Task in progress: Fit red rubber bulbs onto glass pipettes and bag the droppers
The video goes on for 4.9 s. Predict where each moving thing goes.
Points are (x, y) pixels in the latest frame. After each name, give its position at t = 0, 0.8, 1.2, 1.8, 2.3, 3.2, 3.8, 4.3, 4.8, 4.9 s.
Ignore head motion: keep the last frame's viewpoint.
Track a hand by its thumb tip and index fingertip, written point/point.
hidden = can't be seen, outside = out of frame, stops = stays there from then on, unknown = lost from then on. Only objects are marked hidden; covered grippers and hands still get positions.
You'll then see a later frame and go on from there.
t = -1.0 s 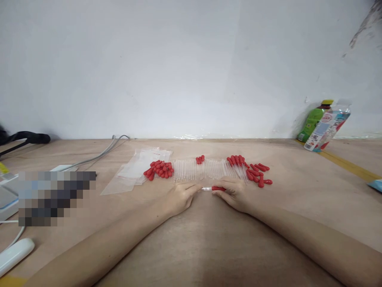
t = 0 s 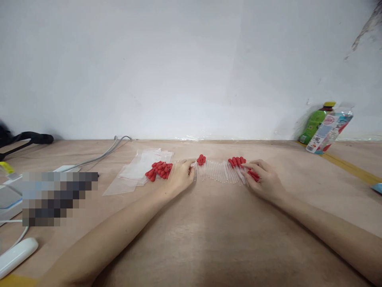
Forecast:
red rubber bulb: hidden hidden (257, 172) (257, 172) (258, 170) (218, 181) (218, 184) (218, 188) stops
clear glass pipette: hidden hidden hidden hidden (191, 168) (202, 181) (205, 184) (205, 188) stops
left hand: (192, 168)/(196, 163) (198, 165)/(197, 164) (190, 170)/(189, 170) (198, 166)/(193, 166) (195, 167)/(195, 165) (196, 183)/(200, 181) (195, 187)/(205, 182) (195, 189)/(205, 186) (199, 190)/(203, 185) (200, 190)/(202, 187)
right hand: (245, 173)/(241, 167) (259, 170)/(260, 173) (255, 173)/(256, 176) (253, 172)/(257, 179) (254, 169)/(256, 178) (220, 184)/(214, 181) (216, 187)/(212, 185) (217, 190)/(212, 190) stops

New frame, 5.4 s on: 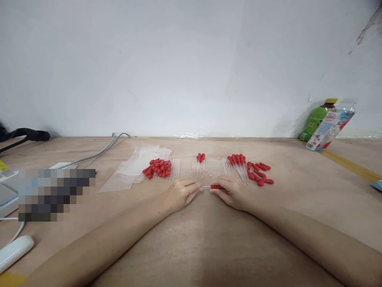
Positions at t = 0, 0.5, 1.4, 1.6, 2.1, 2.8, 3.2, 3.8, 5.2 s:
red rubber bulb: (217, 187) (217, 186) (197, 156) (196, 156) (194, 159) stops
clear glass pipette: (204, 187) (204, 187) (195, 168) (194, 168) (194, 170) hidden hidden hidden hidden
red rubber bulb: hidden hidden hidden hidden (260, 171) (261, 167) (261, 162) (219, 182) (216, 189)
clear glass pipette: hidden hidden hidden hidden hidden hidden (190, 161) (200, 180) (204, 188)
left hand: (201, 190)/(204, 188) (203, 189)/(203, 187) (195, 164)/(194, 168) (196, 165)/(195, 170) (189, 163)/(188, 165) (192, 166)/(190, 163) (192, 159)/(188, 163) (191, 184)/(199, 180) (196, 191)/(205, 186)
right hand: (213, 190)/(212, 190) (214, 191)/(212, 187) (267, 162)/(268, 161) (267, 163)/(268, 163) (261, 169)/(263, 172) (259, 168)/(263, 174) (263, 163)/(264, 163) (221, 185)/(215, 183) (215, 192)/(211, 190)

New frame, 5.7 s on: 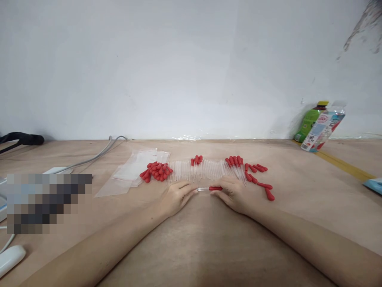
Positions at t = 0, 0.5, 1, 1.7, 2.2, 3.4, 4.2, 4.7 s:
red rubber bulb: (215, 188) (215, 193) (213, 190) (194, 159) stops
clear glass pipette: (201, 189) (202, 194) (201, 190) (190, 168) hidden hidden hidden hidden
red rubber bulb: hidden hidden hidden hidden (257, 171) (257, 166) (213, 186) (213, 186)
clear glass pipette: hidden hidden hidden hidden hidden (186, 166) (200, 184) (200, 186)
left hand: (196, 193)/(200, 188) (199, 198)/(203, 193) (197, 193)/(200, 190) (192, 162)/(190, 164) (187, 163)/(187, 166) (187, 168)/(183, 168) (194, 187)/(198, 186) (195, 190)/(199, 189)
right hand: (214, 191)/(211, 189) (212, 196)/(206, 193) (212, 196)/(207, 187) (259, 172)/(258, 164) (259, 172)/(261, 174) (257, 169)/(262, 175) (217, 188)/(211, 186) (213, 190)/(207, 187)

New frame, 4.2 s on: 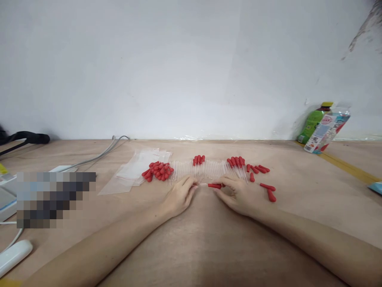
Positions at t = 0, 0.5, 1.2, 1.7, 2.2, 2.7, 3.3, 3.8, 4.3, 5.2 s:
red rubber bulb: (215, 186) (215, 186) (214, 191) (217, 191) (216, 191) (204, 173) (199, 158) stops
clear glass pipette: (201, 184) (201, 186) (203, 190) (203, 191) (203, 191) (193, 178) (196, 168) (196, 170) hidden hidden
red rubber bulb: (268, 187) (268, 187) (268, 187) (268, 187) (268, 187) (268, 187) (268, 187) (273, 186) (273, 186) (276, 178)
left hand: (196, 187)/(200, 186) (197, 189)/(201, 189) (198, 194)/(202, 197) (198, 193)/(201, 191) (200, 193)/(203, 193) (190, 182)/(197, 178) (202, 167)/(203, 169) (198, 161)/(198, 160) (192, 165)/(190, 165) (192, 160)/(187, 167)
right hand: (219, 188)/(212, 185) (214, 190)/(209, 187) (214, 193)/(209, 193) (215, 193)/(212, 192) (212, 194)/(210, 193) (237, 183)/(233, 175) (264, 181)/(263, 180) (262, 183)/(261, 181) (263, 184)/(261, 184) (270, 177)/(268, 176)

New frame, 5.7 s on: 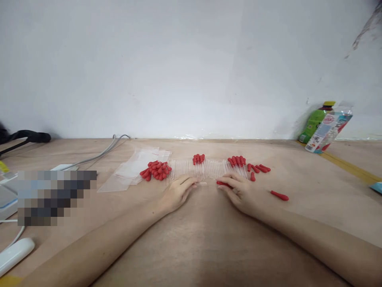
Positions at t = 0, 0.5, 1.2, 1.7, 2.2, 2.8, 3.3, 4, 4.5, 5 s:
red rubber bulb: (223, 183) (214, 186) (216, 190) (216, 187) (217, 188) (215, 190) (187, 162) (191, 159) stops
clear glass pipette: (199, 183) (202, 186) (204, 190) (204, 187) (203, 188) (203, 190) (179, 169) (191, 170) stops
left hand: (194, 186)/(200, 183) (196, 188)/(204, 186) (195, 192)/(206, 188) (198, 192)/(204, 185) (198, 191)/(203, 189) (200, 192)/(205, 190) (180, 171)/(186, 166) (195, 171)/(196, 170) (202, 172)/(202, 171) (229, 168)/(220, 166)
right hand: (224, 186)/(217, 182) (215, 189)/(206, 185) (214, 193)/(208, 191) (214, 191)/(210, 187) (214, 191)/(211, 190) (212, 192)/(209, 191) (249, 181)/(245, 172) (272, 179)/(273, 175) (272, 191)/(273, 190) (270, 190)/(268, 189)

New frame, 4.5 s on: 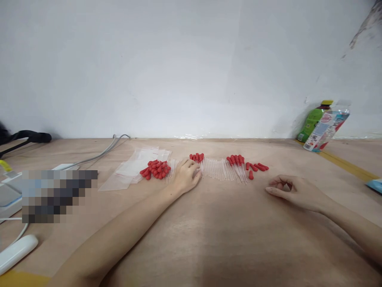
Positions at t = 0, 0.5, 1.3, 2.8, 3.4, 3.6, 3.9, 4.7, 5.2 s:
red rubber bulb: (277, 187) (279, 186) (234, 186) (216, 189) (217, 187) (218, 186) (217, 189) (202, 164) (195, 155)
clear glass pipette: hidden (209, 165) (202, 183) (204, 187) (202, 186) (203, 186) (203, 189) (191, 169) (192, 165)
left hand: (201, 171)/(201, 170) (228, 167)/(219, 165) (191, 185)/(197, 181) (191, 190)/(204, 183) (193, 187)/(200, 184) (194, 188)/(200, 186) (195, 190)/(202, 188) (186, 173)/(189, 172) (192, 161)/(192, 161)
right hand: (269, 189)/(271, 188) (267, 188)/(267, 187) (233, 188)/(227, 185) (215, 191)/(210, 190) (215, 188)/(212, 187) (215, 188)/(213, 188) (213, 191)/(212, 191) (223, 186)/(220, 176) (238, 181)/(235, 175)

